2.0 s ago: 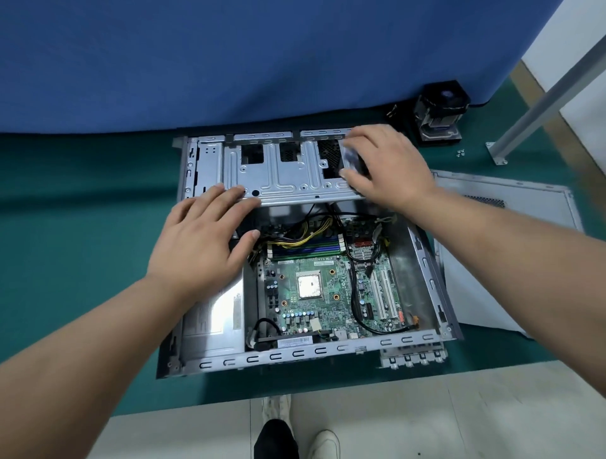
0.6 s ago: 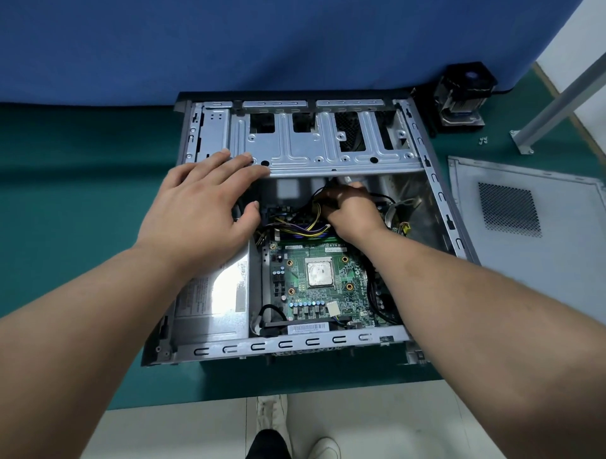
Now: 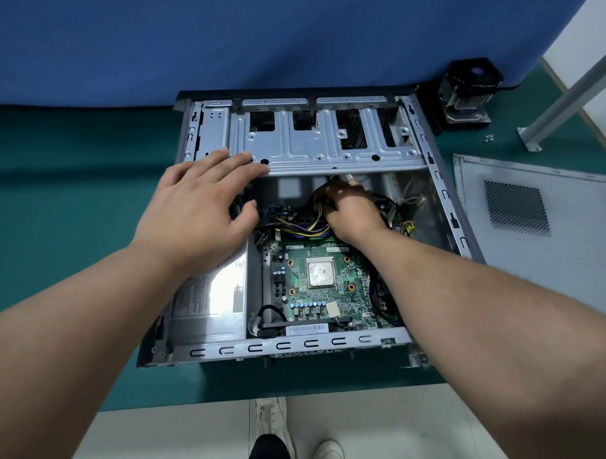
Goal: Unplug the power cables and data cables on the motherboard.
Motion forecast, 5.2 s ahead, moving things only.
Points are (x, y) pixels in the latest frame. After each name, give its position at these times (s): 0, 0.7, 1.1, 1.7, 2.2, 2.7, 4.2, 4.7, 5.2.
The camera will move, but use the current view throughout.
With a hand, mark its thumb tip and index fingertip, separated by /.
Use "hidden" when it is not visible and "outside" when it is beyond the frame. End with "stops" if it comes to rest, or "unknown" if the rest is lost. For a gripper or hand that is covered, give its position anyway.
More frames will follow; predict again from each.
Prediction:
yellow multi-wire power cable with white plug: (304, 228) (302, 227) (302, 228) (305, 227) (302, 222) (304, 223) (305, 218) (303, 212) (305, 222)
left hand: (250, 198)/(261, 162) (247, 199)/(258, 161) (247, 200)/(260, 164) (247, 199)/(259, 163) (248, 201)/(260, 163) (256, 200)/(262, 164) (311, 286)/(343, 255) stops
right hand: (327, 207)/(318, 197) (327, 204)/(316, 196) (326, 204)/(314, 197) (327, 207)/(319, 198) (326, 198)/(322, 191) (339, 203)/(319, 191) (357, 204)/(336, 189) (359, 202)/(343, 192) (353, 226)/(345, 215)

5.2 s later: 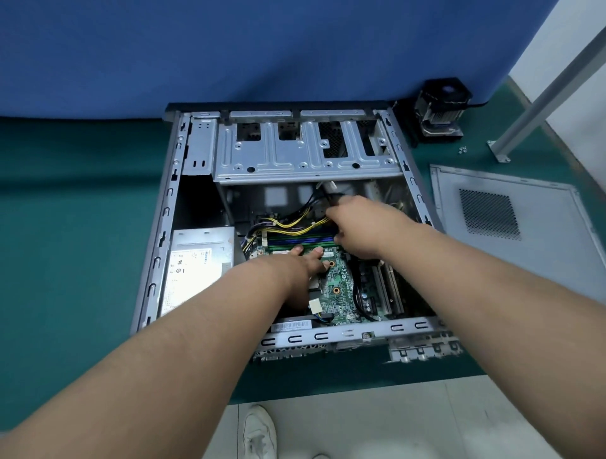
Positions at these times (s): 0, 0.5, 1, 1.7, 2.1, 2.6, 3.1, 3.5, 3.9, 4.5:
yellow multi-wire power cable with white plug: (292, 227) (297, 229) (291, 213) (290, 208) (225, 202) (217, 212) (244, 214) (260, 200) (241, 189) (248, 197)
black power cable with white label: hidden hidden hidden hidden (302, 200) (295, 204) (258, 191) (252, 169) (236, 186) (238, 183)
left hand: (293, 291)/(329, 259) (287, 289)/(328, 260) (314, 254)/(309, 245) (277, 220)/(258, 224) (215, 215)/(207, 223) (207, 215)/(213, 227) (228, 219)/(231, 226) (253, 219)/(250, 222) (246, 206)/(235, 217) (248, 208)/(247, 207)
right hand: (337, 230)/(330, 221) (340, 235)/(370, 246) (345, 230)/(371, 245) (350, 231)/(380, 245) (345, 239)/(341, 225) (329, 240)/(317, 217) (294, 211)/(275, 206) (287, 154)/(260, 151) (256, 142)/(245, 160) (241, 189)/(262, 191)

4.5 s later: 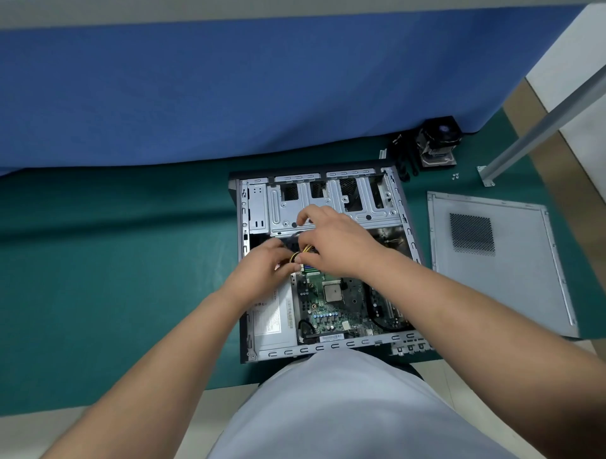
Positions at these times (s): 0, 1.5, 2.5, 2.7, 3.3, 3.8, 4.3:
yellow multi-wire power cable with white plug: (297, 256) (306, 266) (295, 245) (285, 235) (266, 228) (273, 226) (280, 217)
black power cable with white label: (289, 243) (238, 187) (212, 243) stops
left hand: (298, 264)/(296, 260) (227, 192)/(234, 182) (260, 235)/(261, 227) (291, 258)/(282, 252) (264, 234)/(261, 235) (270, 240)/(266, 229) (270, 245)/(273, 218)
right hand: (296, 258)/(307, 254) (312, 261)/(317, 257) (295, 238)/(299, 237) (278, 234)/(282, 228) (254, 212)/(272, 212) (269, 202)/(295, 204) (275, 199)/(290, 202)

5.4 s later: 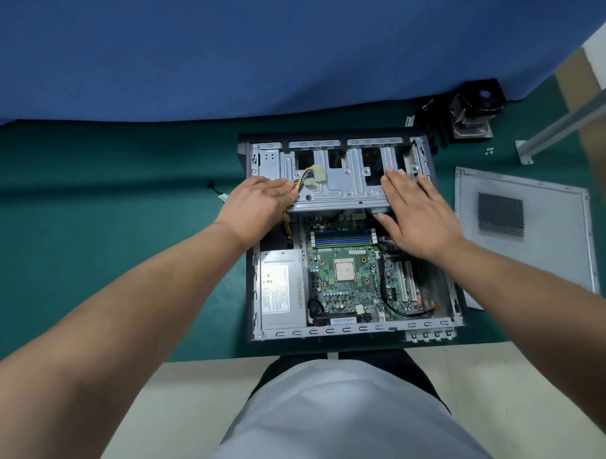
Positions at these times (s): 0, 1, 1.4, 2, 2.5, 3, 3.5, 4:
thin black cable with green plug: hidden (321, 222) (318, 221) (315, 223) (337, 249) (407, 192) (399, 197) (394, 190)
left hand: (283, 216)/(290, 190) (290, 226)/(288, 189) stops
right hand: (381, 214)/(390, 176) (322, 225)/(318, 222) (315, 227)/(312, 225) (311, 222)/(311, 225) (340, 245)/(335, 248) (412, 194)/(407, 189) (406, 198)/(397, 196) (397, 191)/(391, 187)

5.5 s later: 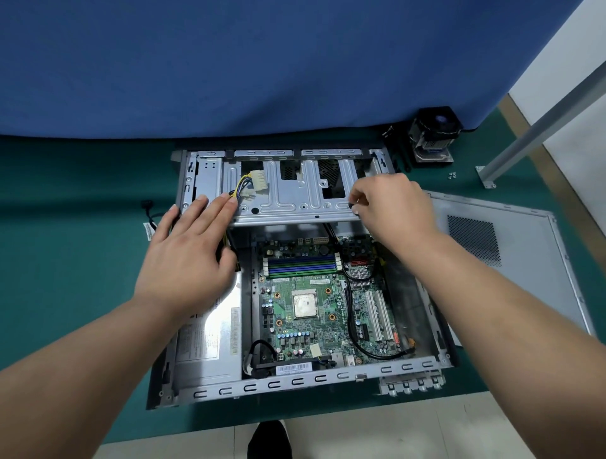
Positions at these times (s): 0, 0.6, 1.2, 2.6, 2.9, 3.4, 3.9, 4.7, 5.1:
thin black cable with green plug: (353, 206) (365, 214) stops
black cable with yellow plug: (359, 280) (359, 280) (359, 280) (362, 241) (352, 214) (341, 180) (341, 171) (333, 182) (329, 185)
left hand: (224, 244)/(230, 198) (225, 245)/(230, 198) (223, 245)/(229, 199) (225, 247)/(231, 198) (227, 245)/(231, 198) (329, 168)/(321, 152) (331, 155)/(342, 156) (324, 168)/(337, 169) (313, 169)/(328, 171)
right hand: (361, 201)/(354, 200) (375, 219)/(373, 213) (381, 218)/(369, 201) (322, 283)/(328, 247) (318, 257)/(321, 239) (325, 224)/(332, 234) (334, 209)/(339, 199) (338, 188)/(335, 195) (338, 194)/(328, 201)

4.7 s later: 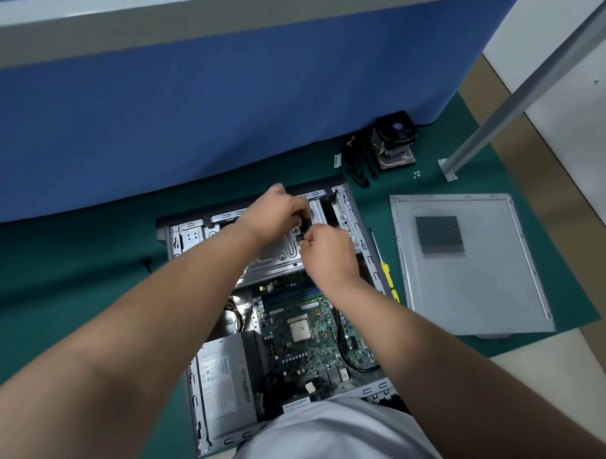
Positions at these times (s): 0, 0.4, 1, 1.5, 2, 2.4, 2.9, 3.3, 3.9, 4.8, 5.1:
black cable with yellow plug: (304, 230) (301, 231) (307, 252) stops
long black cable with orange plug: (340, 341) (340, 341) (340, 341) (340, 341) (339, 326) (337, 317) (340, 322) (341, 315) (335, 310) (325, 289) (349, 275)
left hand: (295, 216)/(307, 213) (285, 217)/(299, 214) (276, 258)/(295, 230) (282, 259)/(295, 225) (286, 265)/(300, 236) (307, 320)/(319, 309) (329, 332)/(339, 319) (339, 328)/(344, 307) (332, 311)/(341, 303) (332, 304)/(331, 309) (352, 292)/(352, 288)
right hand: (309, 239)/(308, 244) (310, 245)/(303, 251) (337, 236)/(332, 230) (349, 314)/(346, 307) (351, 355)/(351, 347) (349, 342)/(348, 341) (351, 335)/(353, 333) (345, 336)/(351, 320) (342, 324)/(337, 322) (331, 283)/(341, 265) (352, 274)/(350, 274)

